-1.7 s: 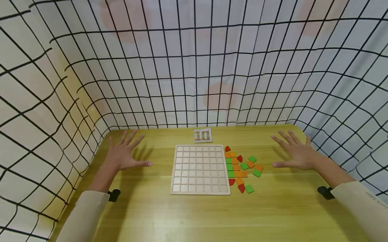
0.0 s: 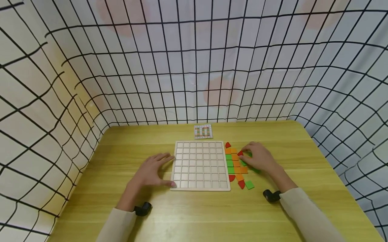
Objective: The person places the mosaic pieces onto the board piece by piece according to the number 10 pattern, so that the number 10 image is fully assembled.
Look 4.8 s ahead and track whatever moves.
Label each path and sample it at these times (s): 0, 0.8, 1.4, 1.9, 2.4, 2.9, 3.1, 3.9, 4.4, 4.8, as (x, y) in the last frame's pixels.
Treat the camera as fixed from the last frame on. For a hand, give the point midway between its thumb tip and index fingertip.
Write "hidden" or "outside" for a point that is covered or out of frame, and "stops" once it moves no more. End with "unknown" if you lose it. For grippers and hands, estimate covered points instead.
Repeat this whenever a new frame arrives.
red quarter-circle tile: (240, 154) (240, 152) (231, 149) (218, 148) (213, 149) stops
right hand: (243, 154) (241, 153) (232, 151) (219, 149) (214, 150) (214, 150) (213, 150) (230, 149) (239, 150) (241, 149)

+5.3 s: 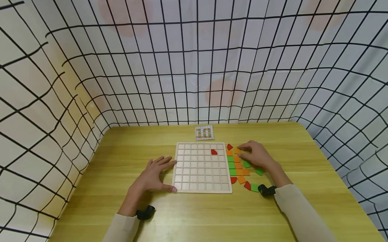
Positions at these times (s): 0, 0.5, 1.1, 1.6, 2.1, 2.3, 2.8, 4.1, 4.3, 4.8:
orange square tile: (237, 151) (236, 151) (233, 147) (218, 148) (209, 151) stops
right hand: (241, 151) (240, 151) (235, 149) (221, 150) (212, 151) (211, 152) (211, 151) (237, 149) stops

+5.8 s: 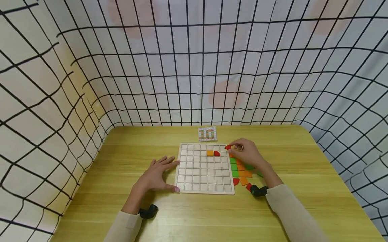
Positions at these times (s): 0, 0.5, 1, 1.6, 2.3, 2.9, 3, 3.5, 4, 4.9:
red quarter-circle tile: (228, 147) (212, 148) (204, 152) stops
right hand: (231, 148) (215, 149) (208, 152) (207, 153) (211, 150) (239, 154) (244, 154) (260, 156) (262, 157) (257, 156)

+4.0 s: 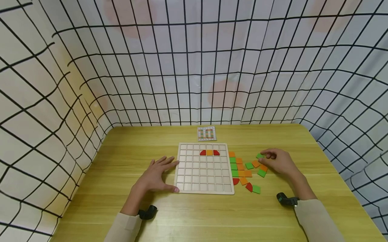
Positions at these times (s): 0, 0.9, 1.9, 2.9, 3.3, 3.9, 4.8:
green square tile: (259, 157) (255, 154) (225, 153) (216, 158) stops
right hand: (262, 156) (257, 155) (228, 154) (219, 159) (219, 158) (235, 155) (243, 155)

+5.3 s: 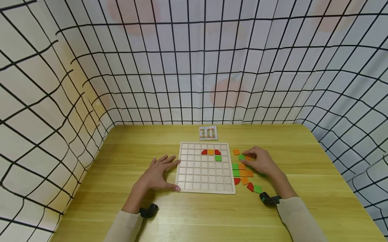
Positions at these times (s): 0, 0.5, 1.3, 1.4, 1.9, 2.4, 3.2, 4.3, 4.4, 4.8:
green square tile: (242, 157) (240, 155) (217, 155) (214, 155) (205, 158) stops
right hand: (244, 158) (243, 156) (219, 156) (215, 156) (206, 158) (206, 158) (221, 155) (241, 153) stops

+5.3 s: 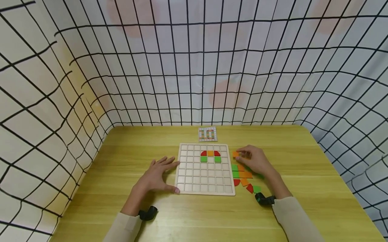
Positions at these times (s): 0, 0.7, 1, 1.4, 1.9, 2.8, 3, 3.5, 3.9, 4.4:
orange square tile: (236, 155) (223, 163) (220, 165) stops
orange square tile: (248, 160) (248, 160) (248, 160) (248, 160) (248, 160) hidden hidden (246, 157) (246, 156) (239, 156)
right hand: (238, 155) (226, 164) (223, 165) (221, 165) (223, 164) (247, 157) (248, 156) (248, 156) (248, 157) (241, 156)

